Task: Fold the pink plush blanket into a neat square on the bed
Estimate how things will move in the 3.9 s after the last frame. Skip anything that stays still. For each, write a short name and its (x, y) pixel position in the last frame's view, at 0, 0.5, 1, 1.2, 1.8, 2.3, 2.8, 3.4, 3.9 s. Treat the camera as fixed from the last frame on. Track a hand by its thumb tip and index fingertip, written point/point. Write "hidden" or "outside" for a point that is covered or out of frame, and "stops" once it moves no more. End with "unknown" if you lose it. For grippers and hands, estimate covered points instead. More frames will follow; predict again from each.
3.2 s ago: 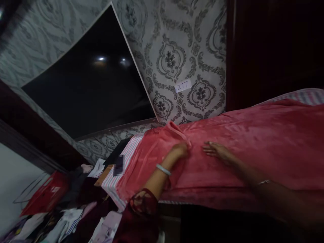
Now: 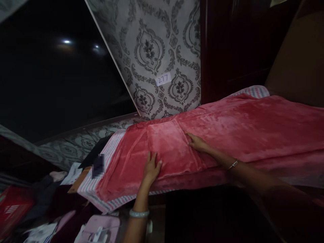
left hand: (160, 160)/(155, 152) (150, 135)/(149, 133) (149, 129)/(148, 131) (152, 127)/(150, 128) (152, 128)/(149, 127) (154, 153)/(149, 145) (157, 152)/(151, 143) (171, 160)/(165, 150) (159, 149)/(160, 145)
right hand: (188, 143)/(184, 133) (180, 130)/(176, 124) (179, 126)/(178, 121) (180, 126)/(178, 123) (181, 126)/(180, 121) (192, 149)/(186, 137) (185, 146)/(183, 134) (181, 154)/(181, 142) (181, 145)/(181, 139)

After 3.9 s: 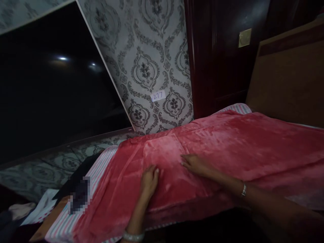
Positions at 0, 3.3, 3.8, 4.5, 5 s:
pink plush blanket: (202, 152) (180, 156) (174, 161) (179, 159) (179, 159)
left hand: (156, 168)/(157, 164) (152, 189)/(145, 183) (117, 191)/(112, 189) (163, 188)/(159, 172) (160, 182)/(158, 171)
right hand: (180, 163)/(179, 156) (161, 136)/(159, 133) (142, 149)/(142, 145) (151, 149)/(149, 145) (173, 145)/(170, 139)

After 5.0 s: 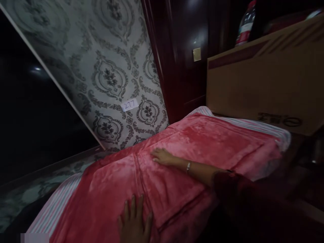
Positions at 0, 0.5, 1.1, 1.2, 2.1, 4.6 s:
pink plush blanket: (162, 172) (163, 161) (169, 162) (169, 159) (169, 155) (166, 179)
left hand: (145, 214)/(140, 198) (152, 180)/(151, 171) (168, 172)/(165, 162) (168, 165)/(166, 156) (164, 145)/(160, 142) (171, 144)/(163, 138)
right hand: (153, 160)/(150, 153) (240, 129)/(240, 131) (235, 132)/(238, 133) (230, 128)/(233, 130) (199, 119)/(201, 120) (202, 177)/(184, 170)

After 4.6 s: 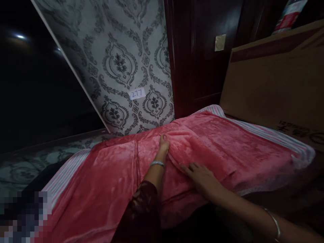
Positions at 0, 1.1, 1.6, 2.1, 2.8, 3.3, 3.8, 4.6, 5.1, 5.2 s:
pink plush blanket: (157, 169) (152, 168) (151, 170) (149, 173) (148, 173) (146, 168) stops
right hand: (193, 175)/(178, 164) (162, 198)/(152, 184) (216, 178)/(217, 158) (216, 174)/(210, 158) (215, 175)/(208, 158) (214, 176)/(208, 161) (199, 138)/(194, 132) (173, 137)/(173, 133) stops

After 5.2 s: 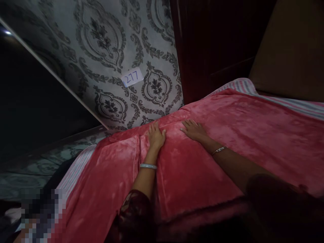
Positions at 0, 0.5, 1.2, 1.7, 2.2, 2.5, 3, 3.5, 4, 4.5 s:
pink plush blanket: (154, 172) (154, 172) (154, 172) (154, 172) (154, 172) (147, 169) (147, 171) (146, 177) stops
left hand: (162, 132)/(155, 126) (165, 135)/(160, 131) (184, 169)/(176, 152) (187, 197)/(181, 175) (145, 197)/(146, 183) (138, 162)/(135, 157) (140, 157)/(138, 150) (147, 162)/(144, 151) (142, 190)/(138, 176) (174, 202)/(168, 179)
right hand: (180, 128)/(182, 123) (182, 126)/(183, 121) (193, 155)/(190, 142) (202, 173)/(197, 157) (202, 173)/(196, 157) (201, 174)/(195, 157) (200, 175)/(196, 158) (200, 174)/(195, 157) (198, 170)/(194, 157) (157, 142)/(156, 134)

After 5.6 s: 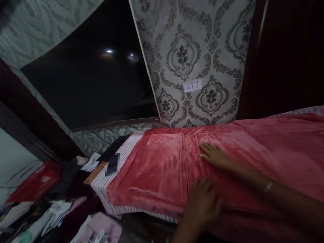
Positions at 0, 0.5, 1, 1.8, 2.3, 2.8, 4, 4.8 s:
pink plush blanket: (190, 165) (190, 161) (190, 163) (186, 159) (223, 151) (233, 155) (233, 157) (235, 158)
left hand: (221, 200)/(220, 188) (140, 172)/(139, 170) (143, 170)/(141, 165) (159, 177)/(148, 165) (222, 183)/(220, 163) (229, 194)/(241, 177) (207, 180)/(197, 170) (220, 183)/(209, 173)
right hand: (200, 154)/(198, 145) (203, 164)/(200, 153) (163, 159)/(162, 151) (155, 150)/(154, 143) (240, 136)/(232, 130) unknown

